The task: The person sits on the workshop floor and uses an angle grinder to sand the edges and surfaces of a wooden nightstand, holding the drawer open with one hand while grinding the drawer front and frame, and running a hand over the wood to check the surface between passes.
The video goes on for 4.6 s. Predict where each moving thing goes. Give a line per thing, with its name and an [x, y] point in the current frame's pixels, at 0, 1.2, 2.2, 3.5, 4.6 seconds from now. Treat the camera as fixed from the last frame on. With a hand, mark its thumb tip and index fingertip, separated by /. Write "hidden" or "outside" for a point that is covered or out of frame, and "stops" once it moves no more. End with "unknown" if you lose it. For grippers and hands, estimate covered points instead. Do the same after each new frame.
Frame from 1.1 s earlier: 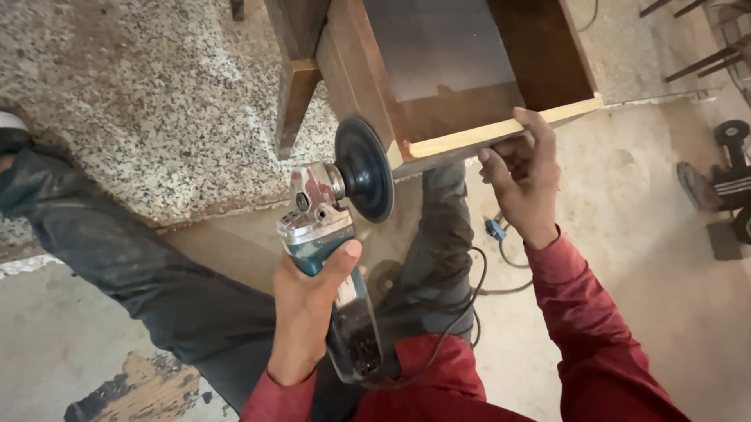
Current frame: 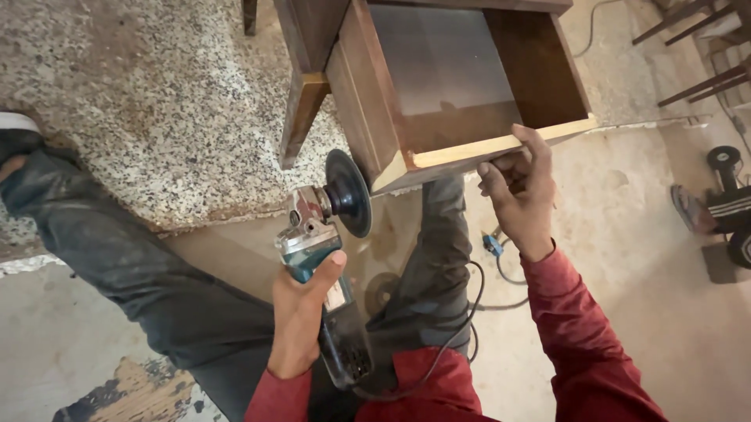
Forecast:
teal angle grinder with black sanding disc: [322, 267] [339, 248] [329, 264] [281, 317] [294, 318]
dark wooden nightstand drawer: [452, 91] [453, 91] [460, 89] [436, 55] [402, 45]
left hand: [338, 257]/[333, 248] [363, 246]/[347, 226] [347, 257]/[339, 244] [281, 297]/[294, 310] [290, 303]/[301, 308]
right hand: [486, 168]/[519, 128] [485, 170]/[516, 129] [489, 167]/[523, 126] [425, 144]/[440, 133] [385, 122]/[399, 105]

